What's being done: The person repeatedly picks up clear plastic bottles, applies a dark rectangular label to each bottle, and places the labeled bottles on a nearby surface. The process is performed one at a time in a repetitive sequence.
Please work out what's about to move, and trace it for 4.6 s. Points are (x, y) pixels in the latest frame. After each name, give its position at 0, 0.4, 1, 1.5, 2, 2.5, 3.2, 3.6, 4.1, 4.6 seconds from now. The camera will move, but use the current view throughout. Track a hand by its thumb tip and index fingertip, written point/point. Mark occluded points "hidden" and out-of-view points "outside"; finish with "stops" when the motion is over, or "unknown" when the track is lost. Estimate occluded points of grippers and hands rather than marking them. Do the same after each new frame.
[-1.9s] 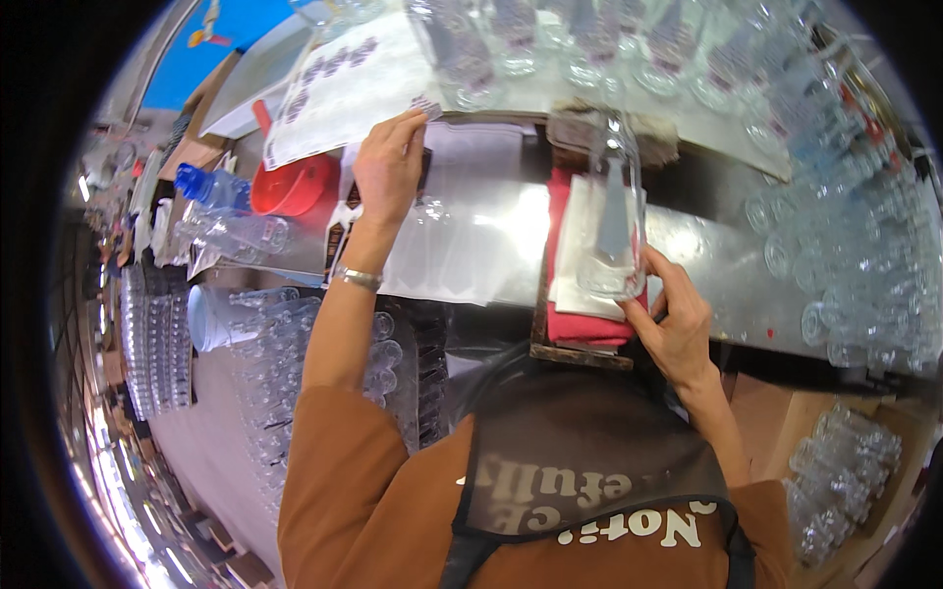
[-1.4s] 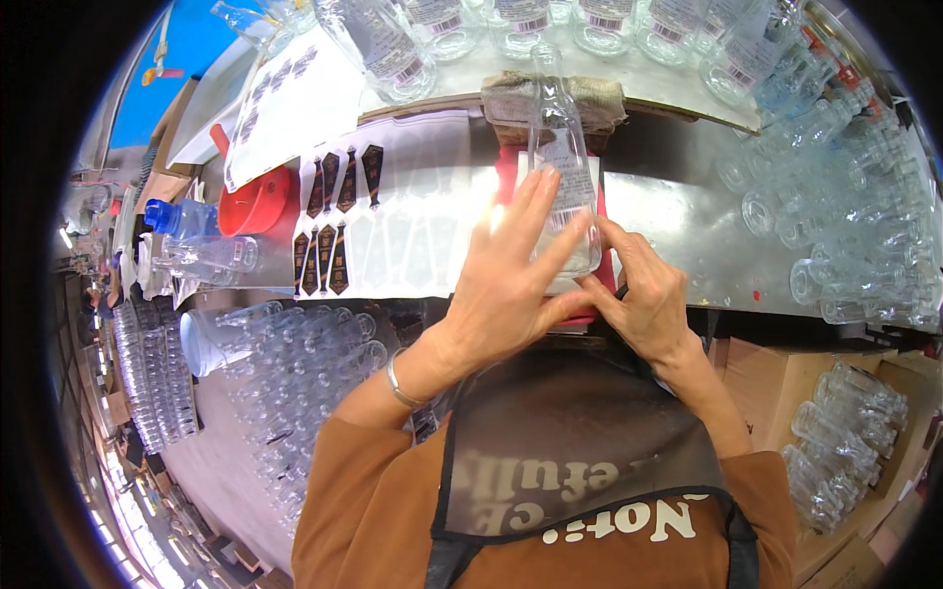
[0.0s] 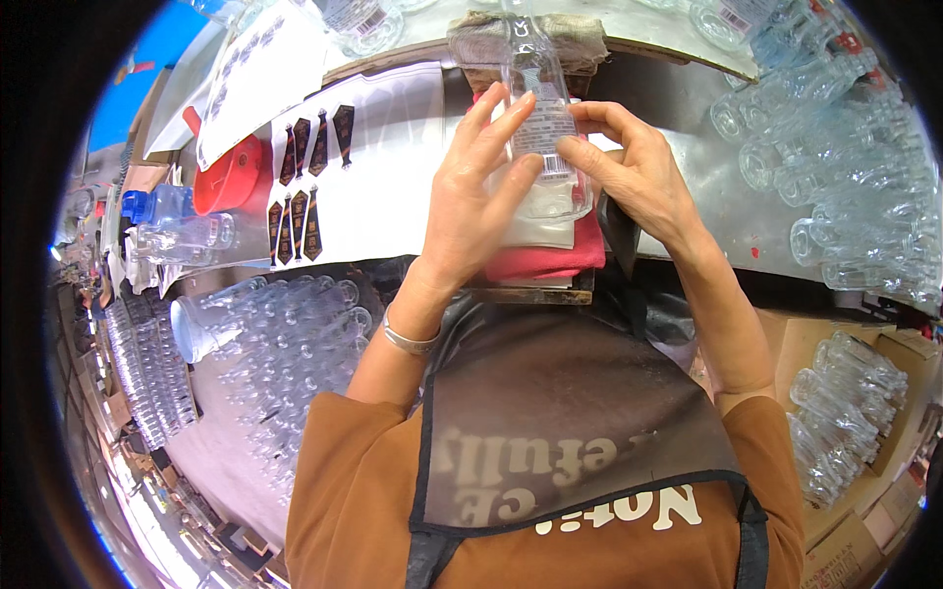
clear bottle: (542, 125) (542, 125) (544, 119) (555, 114) (562, 119) (536, 131) (550, 120) (582, 155) outside outside
black scraper card: (619, 236) (647, 164) (580, 75) (579, 84) (578, 93) (577, 102) outside (662, 156) (767, 10) (861, 192)
clear barcode label: (544, 138) (543, 140) (547, 137) (565, 134) (572, 137) (538, 150) (555, 138) (575, 209) (702, 12) (697, 10)
left hand: (536, 164)/(530, 100) (546, 170)/(533, 99) (550, 171)/(513, 88) (555, 221)/(439, 125) (543, 219)/(440, 123) (511, 232)/(498, 133) (483, 136)/(470, 93) (599, 192)/(551, 90) (581, 203)/(547, 104) (578, 196)/(566, 112)
right hand: (563, 146)/(570, 111) (683, 119)/(650, 126) (586, 69)/(571, 35) (538, 231)/(511, 226) (553, 65)/(537, 48) (592, 109)/(582, 89) outside (599, 66)/(597, 25) unknown

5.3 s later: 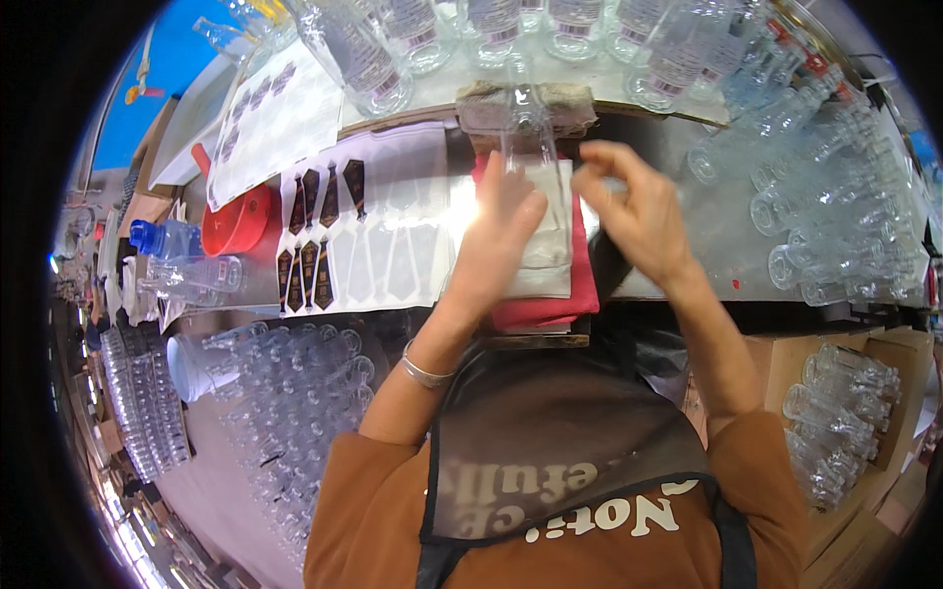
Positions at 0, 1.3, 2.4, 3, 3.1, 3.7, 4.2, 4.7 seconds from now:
clear bottle: (530, 162) (555, 183) (538, 186) stops
black scraper card: (607, 256) (653, 306) (615, 277) (585, 284) (585, 286) (594, 293) stops
black tie-shaped label: (355, 184) (400, 262) (539, 197) (536, 199) (536, 200) (536, 192) stops
left hand: (536, 201)/(493, 156) (450, 317)/(430, 268) (530, 220)/(530, 186) (538, 194)/(536, 130) (538, 194)/(537, 130) (527, 229)/(495, 165) stops
right hand: (579, 180)/(587, 149) (645, 236)/(642, 217) (583, 203)/(585, 179) (550, 220)/(562, 167) (550, 220)/(562, 167) (557, 223)/(562, 182) stops

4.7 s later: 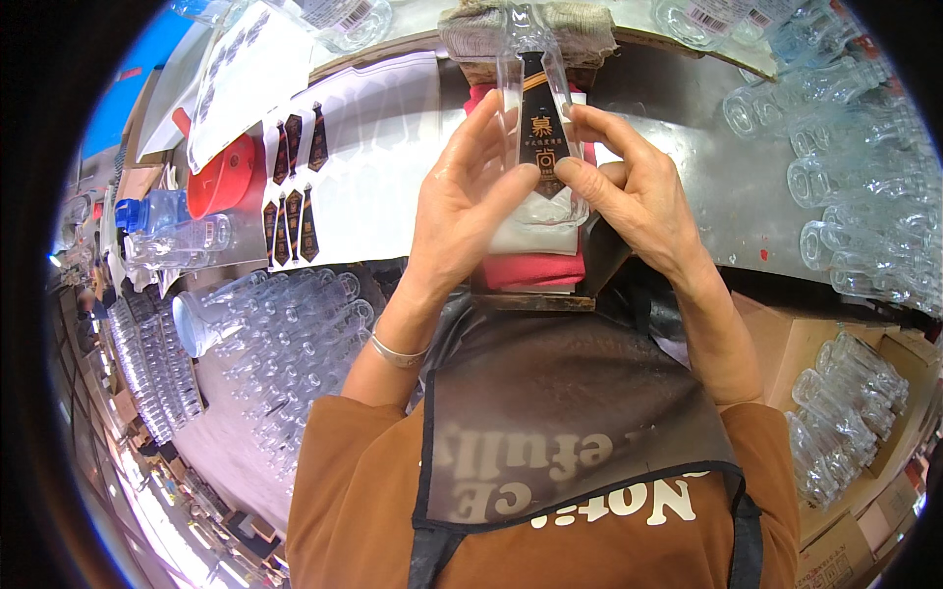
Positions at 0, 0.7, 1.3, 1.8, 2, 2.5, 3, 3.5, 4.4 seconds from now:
clear bottle: (541, 127) (537, 116) (539, 103) (537, 119) stops
black scraper card: (607, 256) (582, 110) (597, 124) (610, 137) (616, 155) (606, 149) (610, 148) (634, 114) (601, 33)
left hand: (533, 173)/(493, 99) (553, 186)/(478, 95) (454, 139)/(436, 95) (514, 50)/(526, 82) (508, 50)/(533, 74) (506, 42)/(553, 77) (493, 42)/(540, 76) (519, 37)/(525, 76) (508, 56)/(543, 70)
right hand: (563, 170)/(574, 120) (591, 89)/(574, 52) (552, 223)/(515, 212) (632, 131)/(600, 112) (605, 69)/(579, 95) (535, 48)/(557, 92) (550, 52)/(552, 86) (644, 92)/(629, 71) (599, 31)/(597, 3)

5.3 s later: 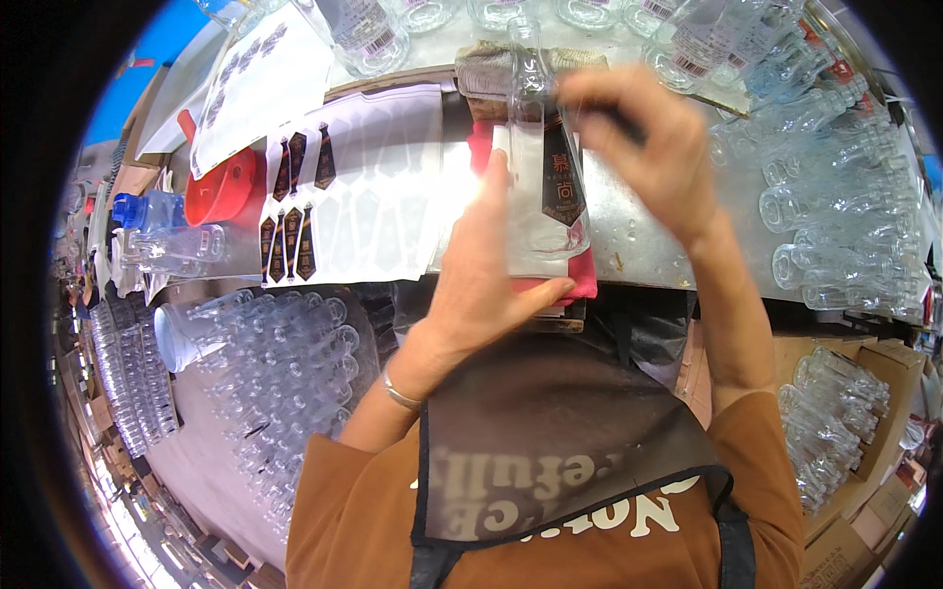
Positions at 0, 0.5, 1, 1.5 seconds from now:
black scraper card: (607, 112) (503, 253) (575, 174) hidden
black tie-shaped label: (560, 168) (527, 161) (528, 167) (537, 163)
left hand: (552, 270)/(491, 153) (530, 264)/(448, 149) (526, 266)/(456, 152) (542, 261)/(452, 157)
right hand: (578, 139)/(570, 109) (539, 242)/(514, 224) (590, 177)/(579, 147) (542, 228)/(510, 217)

